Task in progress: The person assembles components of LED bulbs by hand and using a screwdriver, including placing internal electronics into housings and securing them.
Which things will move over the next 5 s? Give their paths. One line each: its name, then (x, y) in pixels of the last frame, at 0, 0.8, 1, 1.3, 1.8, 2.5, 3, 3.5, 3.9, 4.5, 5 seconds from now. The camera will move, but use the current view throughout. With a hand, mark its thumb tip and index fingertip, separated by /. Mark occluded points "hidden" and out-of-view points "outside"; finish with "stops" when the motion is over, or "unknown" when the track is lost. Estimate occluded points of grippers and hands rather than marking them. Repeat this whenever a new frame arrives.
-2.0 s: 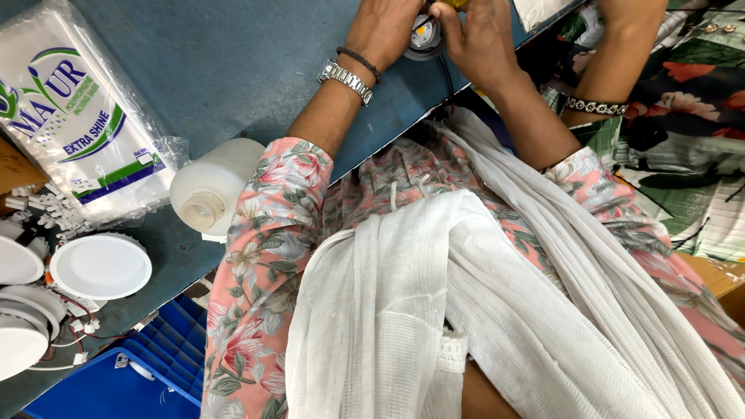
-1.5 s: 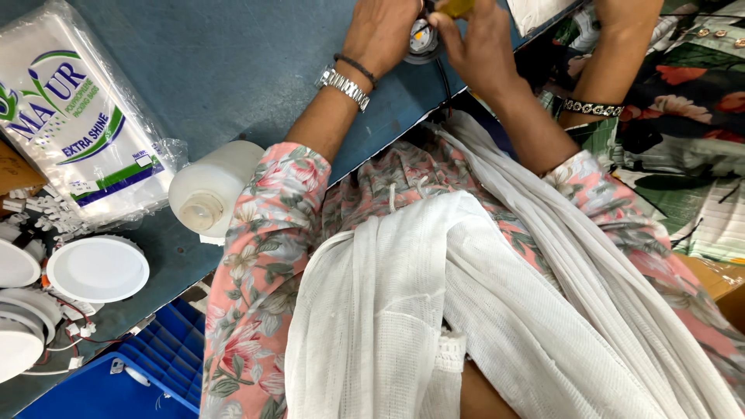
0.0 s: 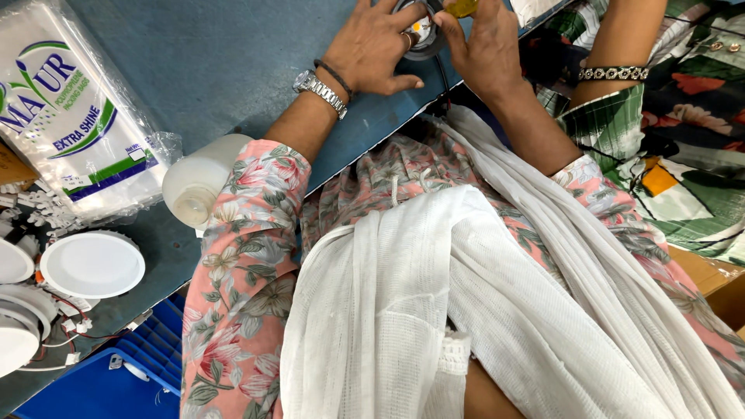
yellow-handled screwdriver: (454, 8) (377, 92) (369, 89) (344, 101) stops
round grey lamp housing with LED board: (420, 30) (421, 25) (422, 20) (423, 13) (419, 14) (419, 20) (421, 18) (422, 19) (424, 24) (419, 27) (417, 27)
left hand: (416, 84)/(402, 42) (400, 55)/(410, 38) (400, 51)/(411, 37) (408, 38)/(417, 26) (415, 49)/outside (420, 49)/outside (415, 49)/outside (403, 74)/(407, 41) (392, 74)/(410, 38) (397, 69)/(402, 43) (398, 67)/(399, 46)
right hand: (436, 17)/outside (389, 101)/(400, 100) (408, 98)/(411, 87) (420, 53)/(431, 17) (424, 67)/(428, 22) (431, 58)/(420, 18) (446, 53)/(425, 21) (458, 45)/(421, 22) (458, 45)/(422, 27) (447, 30)/(421, 24) (449, 40)/(412, 29)

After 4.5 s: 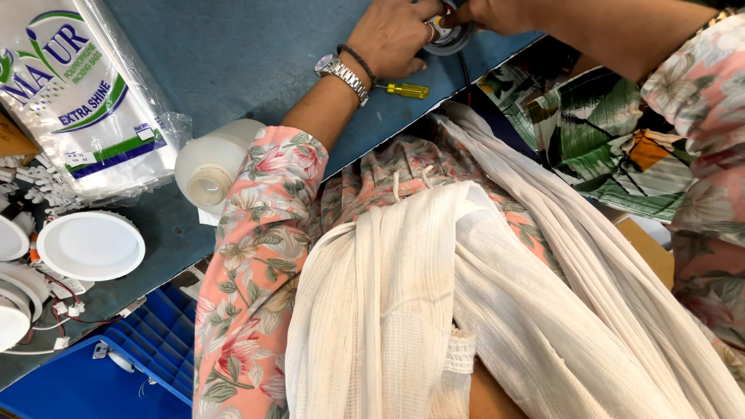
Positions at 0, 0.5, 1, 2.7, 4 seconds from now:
left hand: (422, 64)/(429, 37) (423, 62)/(426, 41) (423, 34)/(418, 30) (423, 32)/(422, 27) (406, 64)/(418, 45)

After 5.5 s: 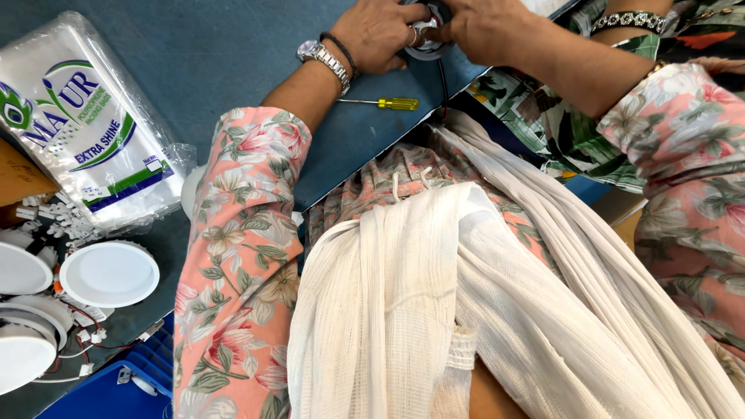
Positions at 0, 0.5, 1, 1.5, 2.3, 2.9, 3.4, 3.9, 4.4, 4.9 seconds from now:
yellow-handled screwdriver: (383, 102) (383, 102) (383, 102) (383, 102) (383, 102) (383, 102) (383, 102) (383, 102) (410, 105) outside
round grey lamp housing with LED board: (426, 29) (425, 28) (425, 27) (420, 26) (422, 23) (424, 22) (425, 18) (432, 15) (436, 16) (435, 10)
left hand: (401, 65)/(418, 41) (401, 59)/(416, 41) (402, 52)/(410, 36) (398, 51)/(402, 36) (410, 52)/(421, 24) (410, 49)/(407, 29) (415, 53)/(413, 23) (430, 49)/(416, 20) (432, 46)/(418, 21) (432, 41)/(418, 19)
right hand: (462, 33)/(425, 36) (466, 27)/(427, 37) (474, 27)/(429, 21) (458, 21)/(426, 20) (465, 20)/(434, 23) (466, 27)/(438, 22) (473, 31)/(430, 21) (501, 4)/(485, 9) (415, 109)/(418, 94) (518, 4)/outside

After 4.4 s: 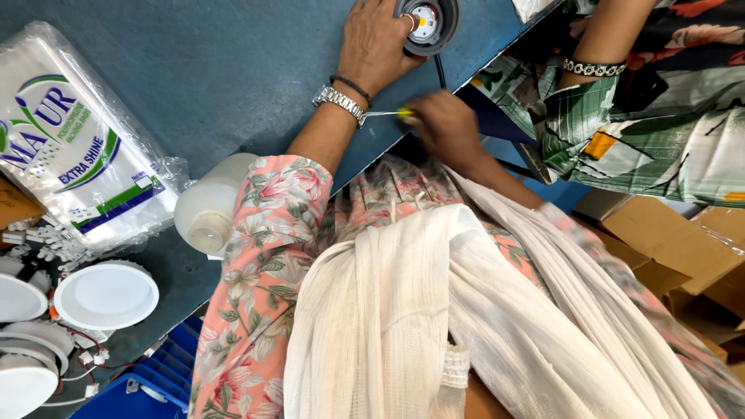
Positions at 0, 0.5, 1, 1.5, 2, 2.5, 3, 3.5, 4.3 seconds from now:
yellow-handled screwdriver: (403, 113) (508, 11) (470, 30) (471, 8) (467, 26) (467, 20) (466, 14) (463, 24) (468, 9)
right hand: (408, 119)/(410, 105) (512, 23)/(518, 3) (475, 36)/(471, 22) (491, 12)/(485, 2) (470, 38)/(476, 18) (471, 27)/(470, 15) (470, 25)/(468, 8) (465, 33)/(468, 23) (475, 16)/(471, 4)

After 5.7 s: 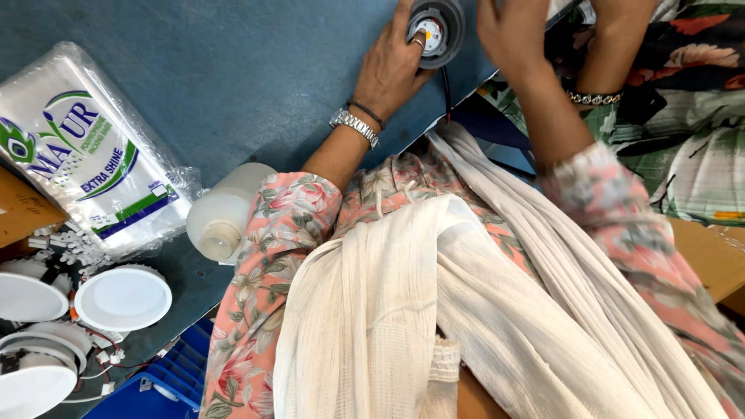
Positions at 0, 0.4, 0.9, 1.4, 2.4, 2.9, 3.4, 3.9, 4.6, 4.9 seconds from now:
round grey lamp housing with LED board: (433, 34) (427, 36) (426, 36) (428, 36) (427, 46) (429, 48) (431, 46) (434, 51) (426, 51) (426, 53)
left hand: (428, 67)/(419, 43) (419, 65)/(418, 38) (424, 66)/outside (426, 67)/outside (417, 76)/(421, 56) (422, 80)/(418, 38) (414, 73)/(416, 45) (420, 95)/(416, 62) (389, 88)/(407, 63) (392, 89)/(411, 58)
right hand: (488, 11)/(483, 7) (429, 77)/(435, 38) (424, 84)/(439, 42) (437, 90)/(433, 46) (463, 49)/(430, 42) (456, 44)/(427, 50) (470, 40)/(458, 43) (455, 45)/(438, 47) (460, 42)/(458, 42) (469, 53)/(432, 46)

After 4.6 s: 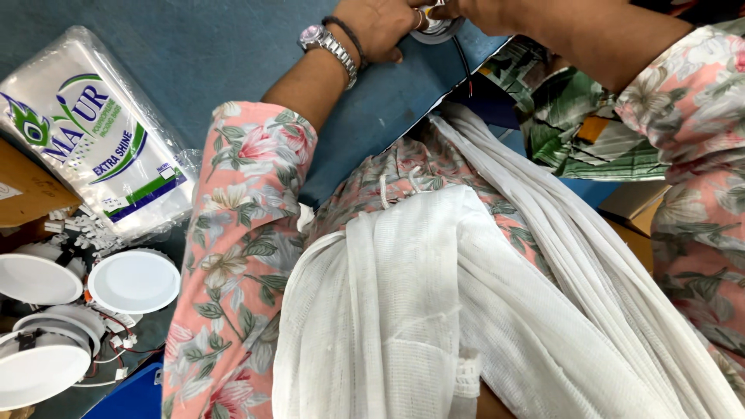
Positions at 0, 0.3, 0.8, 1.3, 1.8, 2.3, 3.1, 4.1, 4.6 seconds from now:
round grey lamp housing with LED board: (434, 16) (434, 16) (433, 15) (436, 18) (438, 15) (440, 10) (439, 10) (439, 0) outside
left hand: (395, 57)/(414, 28) (398, 58)/(418, 23) (405, 57)/(415, 26) (402, 54)/(420, 22) (405, 59)/(420, 23) (409, 59)/(421, 27) (407, 50)/(426, 16) (411, 42)/(427, 9) (415, 42)/(430, 7)
right hand: (471, 6)/(469, 7) (480, 15)/(441, 9) (456, 45)/(431, 15) (441, 26)/(441, 17) (453, 26)/(443, 19) (468, 31)/(437, 15) (491, 25)/(455, 10) (485, 10)/outside (471, 30)/(444, 1)

